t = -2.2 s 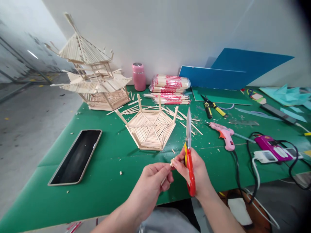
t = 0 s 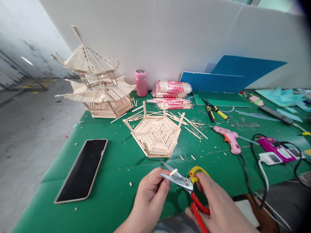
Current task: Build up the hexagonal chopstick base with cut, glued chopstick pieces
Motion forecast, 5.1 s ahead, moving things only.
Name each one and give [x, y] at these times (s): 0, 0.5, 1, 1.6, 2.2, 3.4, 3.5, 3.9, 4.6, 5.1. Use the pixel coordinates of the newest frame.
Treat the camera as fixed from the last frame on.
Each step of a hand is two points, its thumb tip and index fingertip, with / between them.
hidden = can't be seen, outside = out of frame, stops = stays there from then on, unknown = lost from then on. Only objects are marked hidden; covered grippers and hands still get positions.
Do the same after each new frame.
right hand: [193, 205]/[193, 177] [192, 206]/[191, 175] [192, 207]/[190, 179] [188, 198]/[187, 178] [189, 209]/[189, 182] [185, 205]/[185, 185] [185, 208]/[186, 181] [188, 205]/[186, 191] [188, 206]/[187, 189] [186, 207]/[186, 182]

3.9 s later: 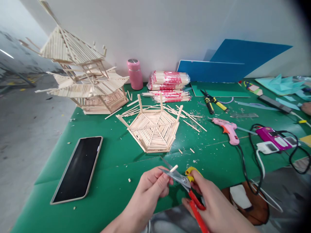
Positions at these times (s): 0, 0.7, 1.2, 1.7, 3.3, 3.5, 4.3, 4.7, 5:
red and yellow scissors: [186, 182] [186, 181] [185, 181] [204, 145] stops
cut chopstick length: [173, 170] [173, 170] [173, 170] [149, 158] hidden [159, 209] [151, 164] hidden hidden
short chopstick piece: hidden hidden hidden hidden hidden [208, 204] [189, 157] [189, 155] [185, 160]
left hand: [170, 172]/[172, 184] [171, 173]/[172, 181] [170, 175]/[174, 184] [145, 162]/[150, 166] unknown
right hand: [187, 199]/[185, 185] [187, 200]/[186, 183] [185, 201]/[185, 176] [210, 157]/[214, 147] unknown

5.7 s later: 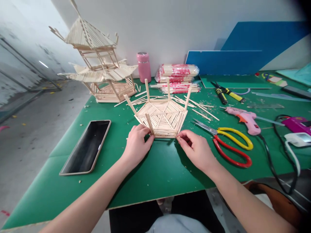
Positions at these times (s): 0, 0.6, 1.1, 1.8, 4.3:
short chopstick piece: [177, 136] [180, 136] [168, 146] [175, 154] [157, 151]
left hand: [152, 135]/[153, 137] [156, 137]/[157, 138] [166, 150]/[167, 149] [173, 156]/[174, 160] [158, 152]/[157, 155]
right hand: [180, 139]/[177, 139] [182, 138]/[179, 138] [171, 147]/[169, 147] [232, 136]/[231, 132] unknown

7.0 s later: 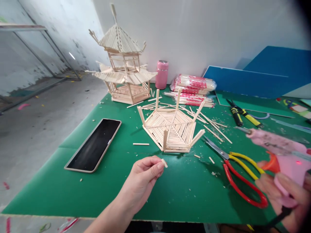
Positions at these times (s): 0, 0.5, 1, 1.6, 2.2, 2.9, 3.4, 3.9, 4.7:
hexagonal chopstick base: [170, 129] [170, 129] [171, 129] [165, 127] [164, 123] stops
short chopstick piece: [164, 163] [165, 162] [163, 153] [144, 141] [147, 120] [146, 117] stops
left hand: [166, 164]/[164, 169] [166, 163]/[165, 165] [164, 156]/[162, 156] [143, 144]/[145, 146] [145, 121]/[147, 124] [145, 118]/[146, 121] stops

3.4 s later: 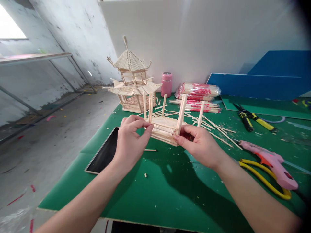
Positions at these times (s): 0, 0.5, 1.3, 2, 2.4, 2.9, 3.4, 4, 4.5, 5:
hexagonal chopstick base: [168, 129] [168, 129] [168, 129] [167, 129] [167, 129] [167, 129] [169, 131] [172, 131] stops
left hand: [152, 126]/[153, 129] [152, 127]/[152, 129] [152, 127]/[152, 129] [151, 128]/[152, 130] [151, 128]/[151, 130] [152, 128]/[151, 130] [151, 133]/[149, 132] [164, 136]/[164, 128] [167, 133]/[165, 132] [168, 129]/[166, 133]
right hand: [174, 138]/[175, 142] [173, 138]/[174, 142] [173, 138]/[174, 143] [174, 139]/[174, 144] [173, 139]/[172, 142] [173, 140]/[174, 145] [177, 140]/[177, 145] [187, 138]/[186, 142] [188, 138]/[188, 143] [189, 137]/[190, 142]

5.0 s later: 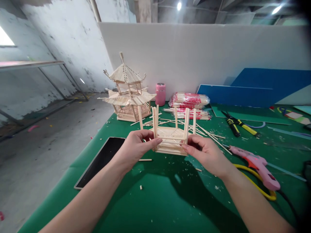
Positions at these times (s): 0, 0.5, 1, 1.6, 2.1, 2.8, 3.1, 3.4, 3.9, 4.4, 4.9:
left hand: [163, 139]/[161, 143] [162, 140]/[161, 143] [161, 144]/[160, 144] [161, 144]/[158, 141] [151, 149]/[151, 149] [149, 147]/[148, 148] stops
right hand: [183, 146]/[184, 150] [184, 147]/[184, 151] [182, 146]/[184, 151] [182, 146]/[183, 152] [176, 151]/[175, 156] [173, 157]/[175, 162] [173, 156]/[175, 161] [172, 157]/[173, 160] stops

